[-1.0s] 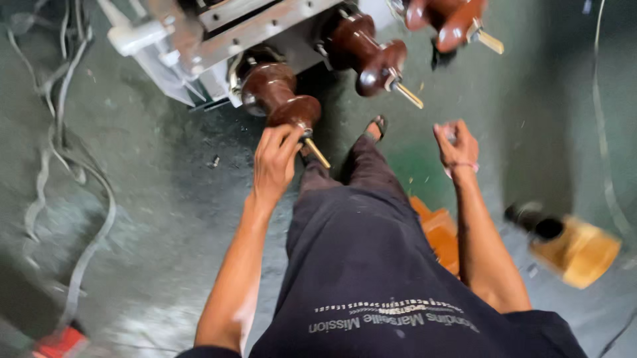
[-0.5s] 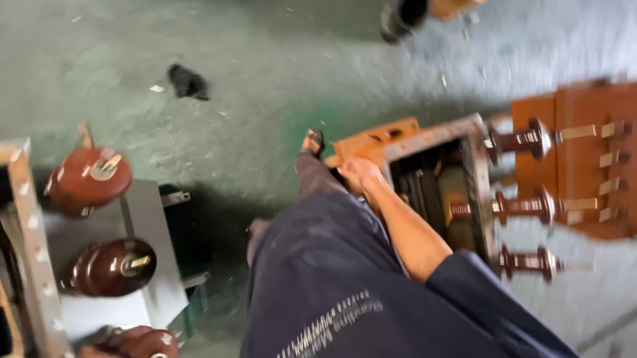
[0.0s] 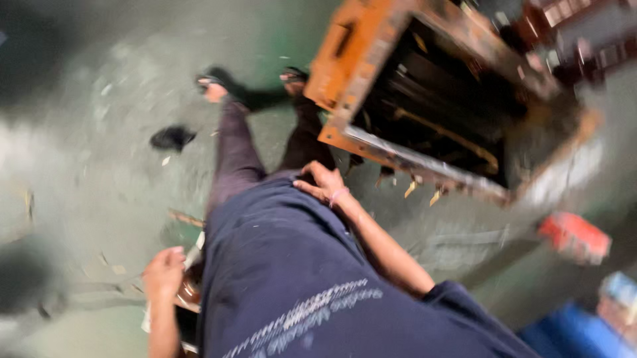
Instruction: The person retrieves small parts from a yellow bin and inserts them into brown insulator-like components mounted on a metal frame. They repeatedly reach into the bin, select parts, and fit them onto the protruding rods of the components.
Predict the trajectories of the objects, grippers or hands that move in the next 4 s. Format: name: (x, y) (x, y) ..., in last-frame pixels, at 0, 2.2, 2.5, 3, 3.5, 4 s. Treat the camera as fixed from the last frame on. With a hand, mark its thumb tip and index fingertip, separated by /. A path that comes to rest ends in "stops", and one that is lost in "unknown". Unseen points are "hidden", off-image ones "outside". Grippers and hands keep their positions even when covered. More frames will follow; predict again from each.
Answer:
right hand: (293, 178)/(301, 169) outside outside outside outside outside

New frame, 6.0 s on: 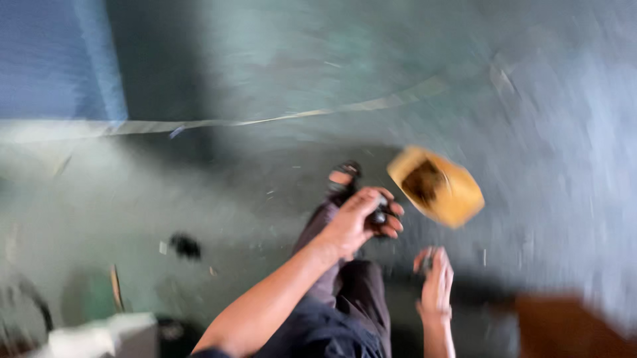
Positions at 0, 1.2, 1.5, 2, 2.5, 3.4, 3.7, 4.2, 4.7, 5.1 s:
left hand: (375, 193)/(388, 200) outside outside outside outside outside outside outside outside outside
right hand: (443, 254)/(422, 264) (230, 249)/(229, 238) (170, 291)/(165, 286) outside outside outside outside outside outside outside

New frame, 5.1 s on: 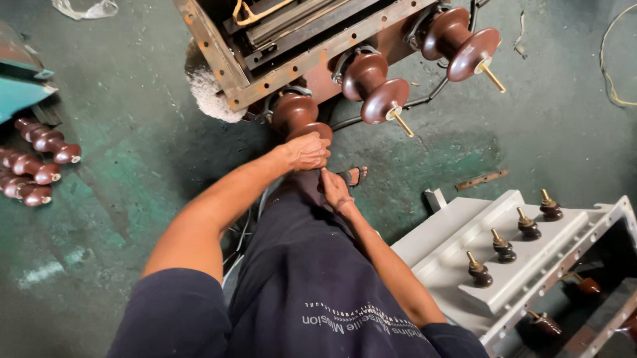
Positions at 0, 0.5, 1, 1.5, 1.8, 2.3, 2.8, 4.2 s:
black rubber sealing ring: hidden hidden hidden (333, 193) (333, 193) (328, 194) (328, 197) (314, 158)
left hand: (320, 164)/(316, 164) (321, 168)/(317, 163) (312, 173)/(310, 171) (313, 177)/(311, 173) (314, 180)/(315, 176) (311, 180)/(308, 175) (311, 183)/(308, 177) (321, 153)/(328, 165)
right hand: (315, 155)/(315, 177) (315, 172)/(323, 183) (339, 167)/(340, 180) (316, 191)/(338, 186) (313, 186)/(328, 179) (320, 193)/(336, 180) (317, 199)/(337, 190) (313, 176)/(325, 183)

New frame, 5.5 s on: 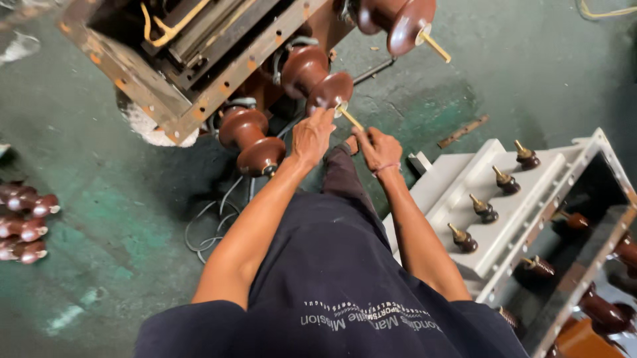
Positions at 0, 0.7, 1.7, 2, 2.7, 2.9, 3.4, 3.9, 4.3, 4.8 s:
black rubber sealing ring: hidden hidden (367, 135) (356, 124) (349, 123) (335, 109) (333, 110) (333, 110) (329, 115) (329, 115)
left hand: (335, 127)/(335, 112) (340, 120)/(340, 117) (349, 128)/(346, 123) (346, 130)/(344, 125) (346, 116)/(358, 128) (330, 102)/(345, 109) (313, 118)/(336, 122) (362, 126)/(361, 129) (324, 116)/(338, 122) (327, 108)/(338, 114)
right hand: (352, 126)/(364, 141) (348, 127)/(360, 135) (351, 140)/(372, 116) (338, 130)/(359, 116) (342, 122)/(350, 133) (340, 124)/(347, 131) (344, 152)/(349, 128) (405, 122)/(403, 142) (327, 133)/(333, 139) (332, 137)/(343, 139)

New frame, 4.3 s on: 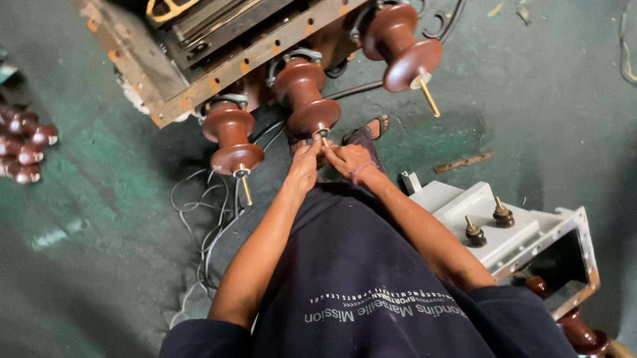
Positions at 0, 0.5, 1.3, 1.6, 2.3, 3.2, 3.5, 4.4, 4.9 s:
left hand: (320, 129)/(333, 138) (326, 122)/(335, 129) (329, 128)/(346, 133) (334, 122)/(345, 134) (409, 96)/(425, 76) (413, 99)/(415, 93) (419, 92)/(430, 82) (415, 101)/(415, 97) (394, 117)/(407, 103)
right hand: (318, 148)/(325, 152) (322, 153)/(333, 156) (329, 156)/(349, 161) (330, 157)/(346, 159) (426, 108)/(438, 117) (416, 111)/(428, 117) (416, 115)/(431, 122) (482, 99)/(451, 106) (450, 95)/(451, 101)

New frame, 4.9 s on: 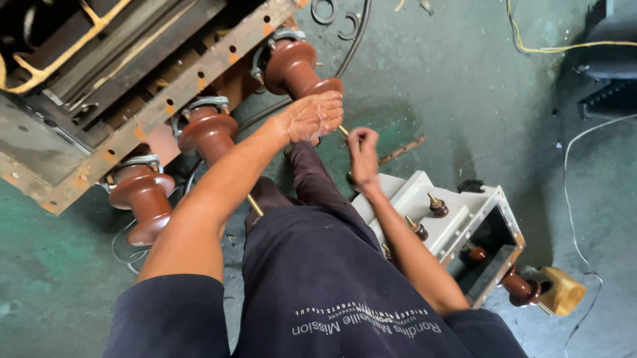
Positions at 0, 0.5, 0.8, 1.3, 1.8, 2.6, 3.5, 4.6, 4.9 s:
black rubber sealing ring: hidden hidden (239, 185) (239, 185) (239, 185) (239, 185) (239, 185) (256, 166) (261, 161)
black rubber sealing ring: (347, 137) (341, 130) (333, 129) (332, 126) (324, 113) stops
left hand: (313, 142)/(322, 127) (333, 129)/(330, 123) (322, 138)/(320, 126) (336, 114)/(343, 131) (331, 94)/(342, 105) (341, 100)/(347, 111) (336, 105)/(341, 122) (245, 143)/(262, 155) (237, 178)/(246, 184)
right hand: (353, 123)/(359, 124) (342, 128)/(349, 146) (333, 129)/(344, 138) (332, 107)/(332, 130) (334, 106)/(336, 133) (330, 106)/(324, 131) (331, 112)/(333, 141) (228, 178)/(254, 178) (245, 175)/(267, 185)

